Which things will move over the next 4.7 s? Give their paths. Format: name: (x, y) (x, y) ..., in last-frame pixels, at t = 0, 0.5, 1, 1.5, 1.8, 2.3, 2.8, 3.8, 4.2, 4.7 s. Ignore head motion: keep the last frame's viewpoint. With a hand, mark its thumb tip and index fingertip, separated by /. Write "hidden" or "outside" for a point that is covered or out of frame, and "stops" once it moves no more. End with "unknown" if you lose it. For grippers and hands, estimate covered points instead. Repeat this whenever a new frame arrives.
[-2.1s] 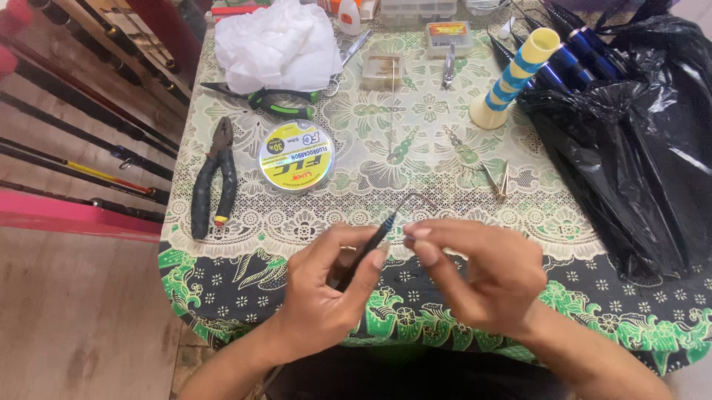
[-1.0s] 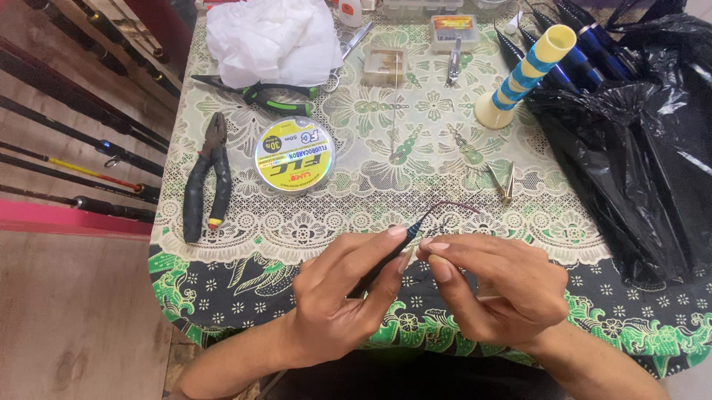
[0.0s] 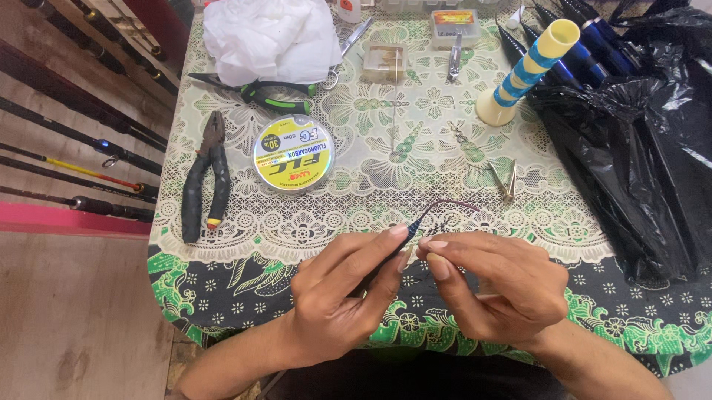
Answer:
black fishing rod section with blue wraps and red tip cord: (373, 274) (370, 271) (383, 262) (384, 261) (382, 261) (377, 262) (371, 265) (358, 285) (362, 280) (366, 275)
long thin metal needle: (394, 97) (394, 97) (394, 97) (394, 97) (394, 97) (394, 97) (394, 97) (384, 118) (380, 126) (365, 139)
left hand: (401, 254)/(399, 232) (401, 259)/(398, 231) (398, 272)/(396, 235) (394, 275)/(394, 238) (397, 272)/(394, 233) (402, 266)/(395, 230) (395, 267)/(389, 234) (381, 287)/(379, 258) (382, 284)/(381, 254) (383, 282)/(381, 252)
right hand: (435, 253)/(437, 252) (436, 251)/(436, 248) (435, 250)/(437, 246) (415, 255)/(414, 255) (404, 263)/(407, 265) (402, 271)/(401, 271) (427, 254)/(406, 224) (384, 112)/(375, 88) (353, 131)/(339, 134) (336, 144)/(329, 150)

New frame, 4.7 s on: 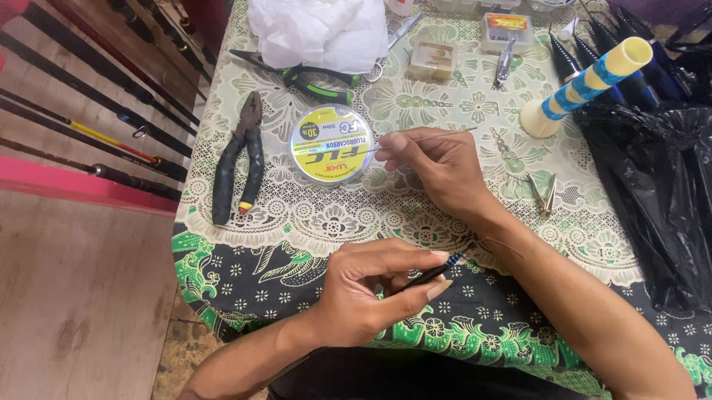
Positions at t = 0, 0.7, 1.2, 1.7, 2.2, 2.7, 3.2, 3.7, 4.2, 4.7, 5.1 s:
long thin metal needle: (425, 138) (417, 139) (416, 140) (415, 141) (570, 172) (583, 364) (550, 347) (550, 344) (555, 348) (553, 348) (666, 329)
right hand: (391, 139)/(379, 144) (385, 137)/(376, 152) (383, 141)/(376, 153) (384, 139)/(377, 152) (518, 154)/(497, 155) (581, 373)/(556, 344) (528, 338)/(511, 309) (534, 340)/(515, 310) (541, 342)/(518, 312) (534, 340)/(512, 310) (628, 260)/(611, 248)

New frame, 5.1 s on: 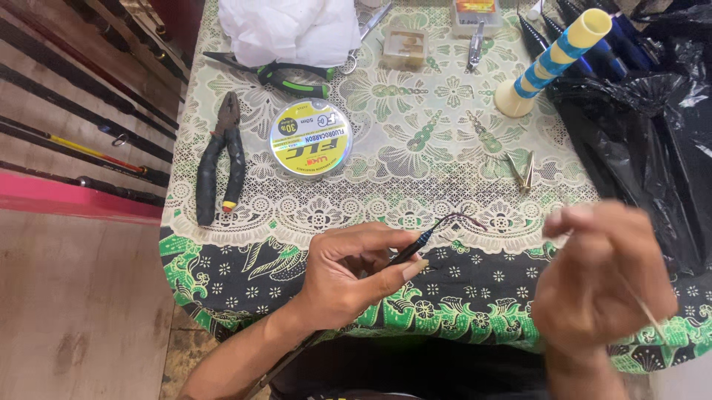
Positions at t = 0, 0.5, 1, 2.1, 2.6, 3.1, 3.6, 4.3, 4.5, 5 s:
black fishing rod section with blue wraps and red tip cord: (396, 260) (396, 260) (395, 257) (433, 268) (428, 262) (422, 274) (423, 291) (406, 286) stops
long thin metal needle: (623, 283) (487, 158) (408, 85) stops
brass-colored nail clipper with open lever: (522, 174) hidden hidden (528, 178) (533, 177) (528, 182) (564, 137) (491, 250) (470, 246) (467, 243)
left hand: (416, 270)/(414, 238) (416, 271)/(415, 238) (415, 265)/(414, 233) (451, 276)/(455, 238) (446, 272)/(449, 237) (443, 270)/(441, 232) (437, 280)/(450, 261) (440, 275)/(441, 238) (443, 283)/(445, 245) (443, 282)/(446, 248)
right hand: (591, 223)/(574, 213) (444, 103)/(422, 53) (434, 95)/(403, 63) (530, 151)/(540, 159) (516, 168)/(538, 168) (521, 168)/(534, 182) (563, 132)/(554, 143) (512, 301)/(493, 205) (491, 298)/(470, 222) (486, 292)/(472, 214)

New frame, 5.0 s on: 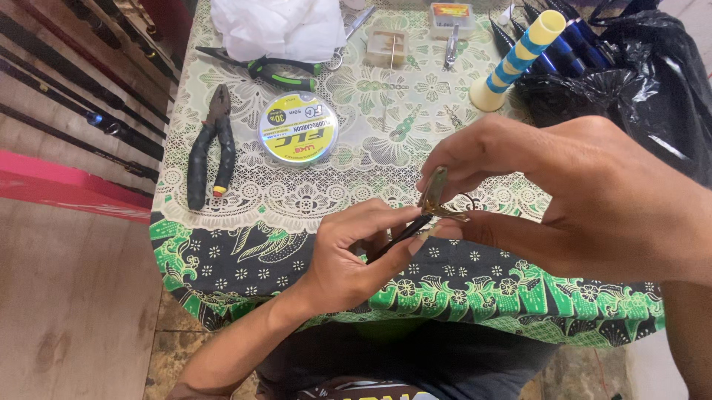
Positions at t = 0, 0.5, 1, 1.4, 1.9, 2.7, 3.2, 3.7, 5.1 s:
black fishing rod section with blue wraps and red tip cord: (384, 250) (383, 248) (381, 247) (380, 247) (383, 247) (394, 237) (396, 225) (412, 257) (386, 220)
brass-colored nail clipper with open lever: (436, 199) (436, 204) (433, 210) (434, 213) (440, 219) (520, 90) (495, 183) hidden (521, 162)
left hand: (419, 243)/(420, 212) (417, 242)/(417, 209) (417, 240)/(416, 208) (415, 240)/(415, 209) (416, 242)/(415, 209) (413, 242)/(399, 183) (408, 235)/(401, 181) (444, 264)/(441, 253) (414, 201)/(428, 205)
right hand: (451, 236)/(438, 167) (454, 233)/(435, 177) (453, 240)/(428, 183) (456, 237)/(426, 186) (459, 240)/(422, 196) (502, 106)/(532, 29) (485, 182)/(511, 193) (562, 183)/(455, 175) (491, 204)/(486, 203)

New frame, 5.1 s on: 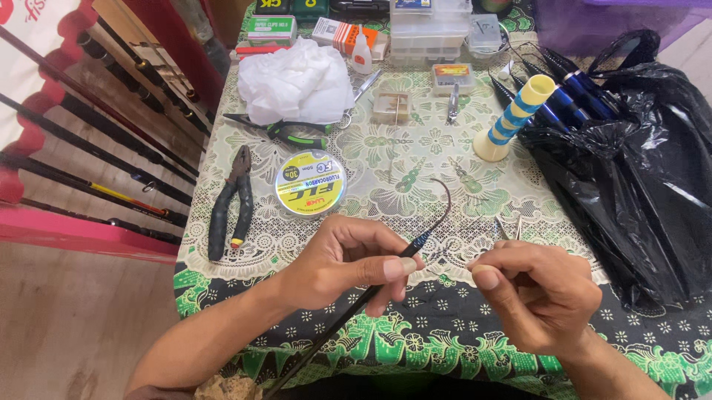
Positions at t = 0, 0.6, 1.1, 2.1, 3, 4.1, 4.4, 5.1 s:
black fishing rod section with blue wraps and red tip cord: (377, 287) (372, 275) (368, 284) (379, 269) (375, 287) (385, 275) (385, 276) (381, 286)
left hand: (402, 269)/(417, 271) (404, 264)/(393, 249) (400, 257)/(395, 266) (411, 266)/(396, 253) (410, 264)/(391, 274) (409, 266)/(426, 262) (412, 266)/(405, 260) (410, 259)/(403, 274)

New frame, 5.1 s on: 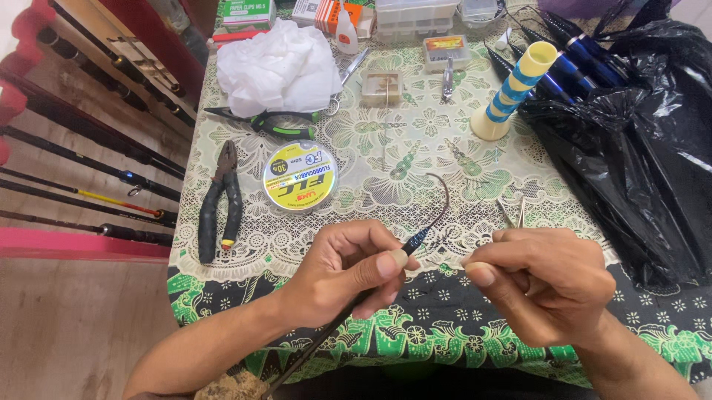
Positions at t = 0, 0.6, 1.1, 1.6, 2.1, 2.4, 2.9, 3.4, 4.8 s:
left hand: (399, 260)/(394, 276) (401, 269)/(389, 264) (395, 261)/(383, 263) (393, 259)/(418, 277) (402, 270)/(400, 277) (402, 270)/(409, 279) (396, 264)/(423, 278) (400, 267)/(400, 280) (403, 271)/(399, 282)
right hand: (471, 266)/(473, 268) (469, 266)/(469, 268) (474, 269)/(472, 265) (471, 267)/(471, 268) (465, 266)/(466, 267) (460, 274)/(458, 270) (462, 266)/(464, 265) (466, 267)/(465, 269) (458, 275)/(457, 274)

